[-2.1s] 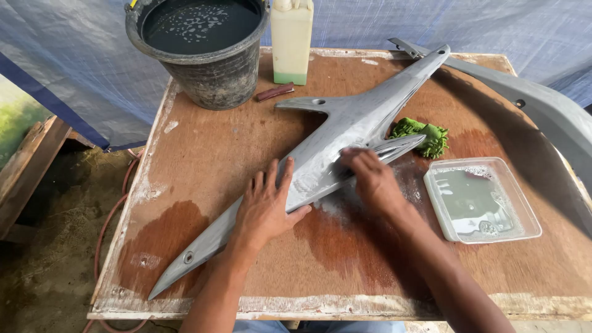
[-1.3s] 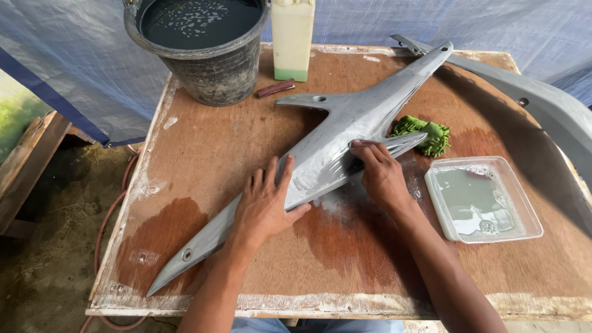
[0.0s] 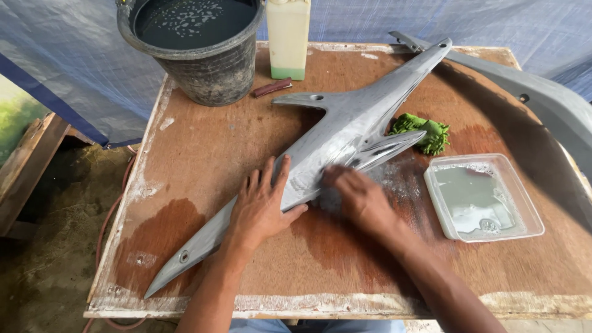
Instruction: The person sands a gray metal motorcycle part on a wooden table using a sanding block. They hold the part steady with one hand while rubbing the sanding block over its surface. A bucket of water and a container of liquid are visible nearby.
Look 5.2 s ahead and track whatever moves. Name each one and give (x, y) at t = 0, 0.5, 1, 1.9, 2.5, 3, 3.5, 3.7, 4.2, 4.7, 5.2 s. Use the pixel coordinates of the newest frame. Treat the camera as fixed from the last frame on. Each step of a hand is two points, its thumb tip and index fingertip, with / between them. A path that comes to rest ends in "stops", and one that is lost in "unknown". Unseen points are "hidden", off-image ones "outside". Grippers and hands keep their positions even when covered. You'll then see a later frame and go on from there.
small dark sanding block: (328, 173) (330, 171) (332, 165) (322, 175) (350, 150) (354, 146) (353, 150) (314, 182) (314, 183) (322, 174) (335, 168)
right hand: (340, 181)/(328, 183) (342, 177)/(326, 178) (342, 174)/(329, 173) (336, 185)/(319, 181) (354, 162)/(336, 162) (361, 157)/(347, 155) (358, 159)/(344, 158) (322, 191)/(310, 192) (332, 184)/(316, 182) (330, 187)/(322, 188) (346, 174)/(332, 174)

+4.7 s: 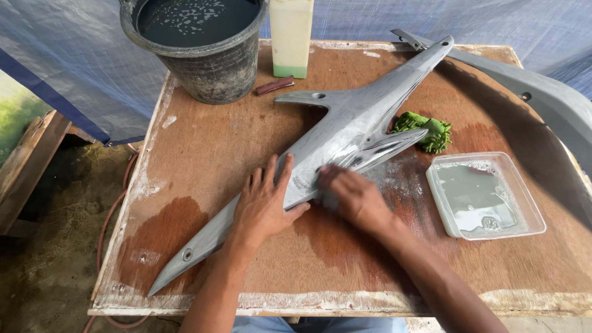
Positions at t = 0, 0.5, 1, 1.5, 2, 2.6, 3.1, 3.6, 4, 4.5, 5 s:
small dark sanding block: (324, 172) (337, 166) (347, 154) (355, 141) (355, 137) (343, 154) (340, 157) (336, 162) (352, 143) (349, 147) (346, 149)
right hand: (331, 185)/(324, 186) (347, 173)/(334, 172) (352, 167)/(338, 164) (360, 153)/(347, 145) (359, 149)/(347, 140) (348, 162)/(335, 157) (346, 167)/(333, 158) (346, 170)/(330, 162) (359, 157)/(344, 149) (357, 159)/(340, 152) (352, 159)/(339, 152)

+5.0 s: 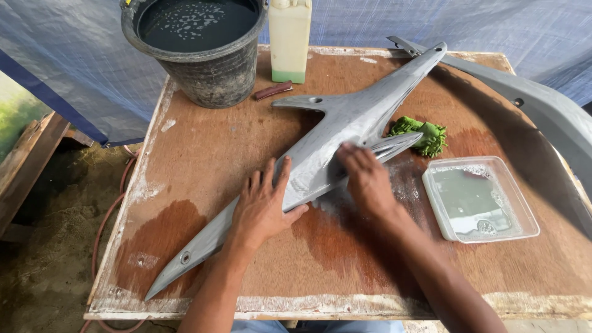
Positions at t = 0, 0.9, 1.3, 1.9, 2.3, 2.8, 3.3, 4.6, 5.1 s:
small dark sanding block: (344, 150) (356, 139) (357, 136) (348, 147) (349, 145) (341, 155) (332, 161) (351, 149) (355, 149)
right hand: (351, 160)/(337, 153) (359, 151)/(347, 144) (364, 149)/(350, 140) (352, 159)/(339, 151) (355, 159)/(342, 150) (348, 165)/(336, 157) (343, 172)/(327, 164) (358, 164)/(343, 158) (364, 160)/(348, 155)

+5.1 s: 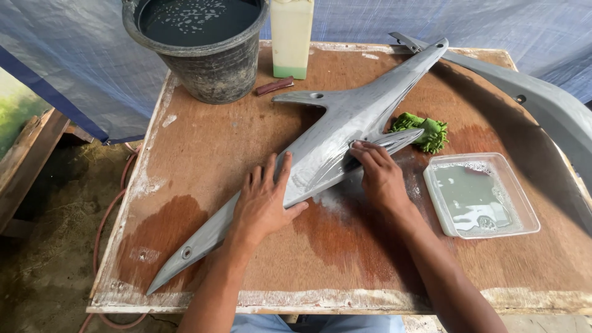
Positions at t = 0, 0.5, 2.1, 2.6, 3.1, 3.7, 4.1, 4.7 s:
small dark sanding block: (354, 147) (348, 149) (311, 179) (313, 180) (312, 180) (330, 160) (315, 178) (338, 154)
right hand: (363, 159)/(347, 153) (352, 160)/(340, 157) (341, 176)/(318, 167) (323, 191)/(308, 184) (321, 189)/(308, 184) (340, 170)/(326, 168) (323, 187)/(311, 183) (341, 171)/(331, 162)

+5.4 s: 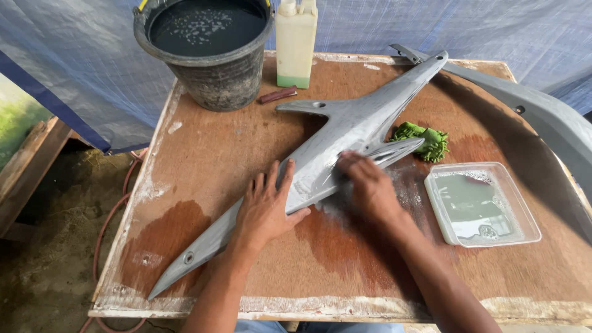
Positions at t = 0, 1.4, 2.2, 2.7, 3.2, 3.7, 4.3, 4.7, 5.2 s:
small dark sanding block: (343, 158) (352, 151) (329, 175) (321, 181) (319, 183) (320, 184) (335, 175) (313, 190) (312, 190)
right hand: (352, 170)/(336, 167) (357, 160)/(345, 156) (340, 187)/(323, 181) (334, 189)/(317, 188) (326, 194)/(316, 192) (325, 195)/(315, 193) (343, 187)/(330, 186) (320, 202)/(311, 199) (319, 206)/(307, 199)

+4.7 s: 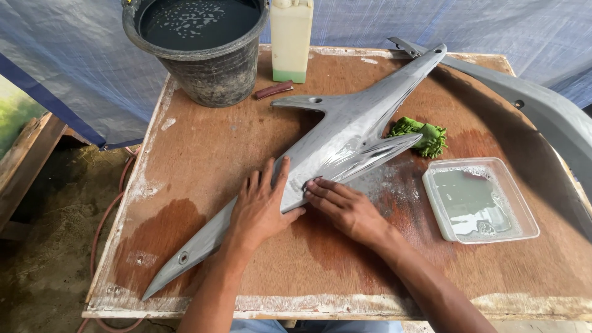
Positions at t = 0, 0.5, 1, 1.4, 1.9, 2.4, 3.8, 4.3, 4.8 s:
small dark sanding block: (311, 186) (310, 186) (308, 192) (332, 177) (359, 164) (337, 170) (353, 167) (353, 167) (340, 172)
right hand: (318, 199)/(309, 195) (317, 202)/(306, 195) (317, 205)/(304, 201) (342, 191)/(328, 183) (363, 182)/(351, 168) (342, 186)/(331, 173) (357, 181)/(343, 171) (357, 182)/(344, 171) (349, 191)/(334, 179)

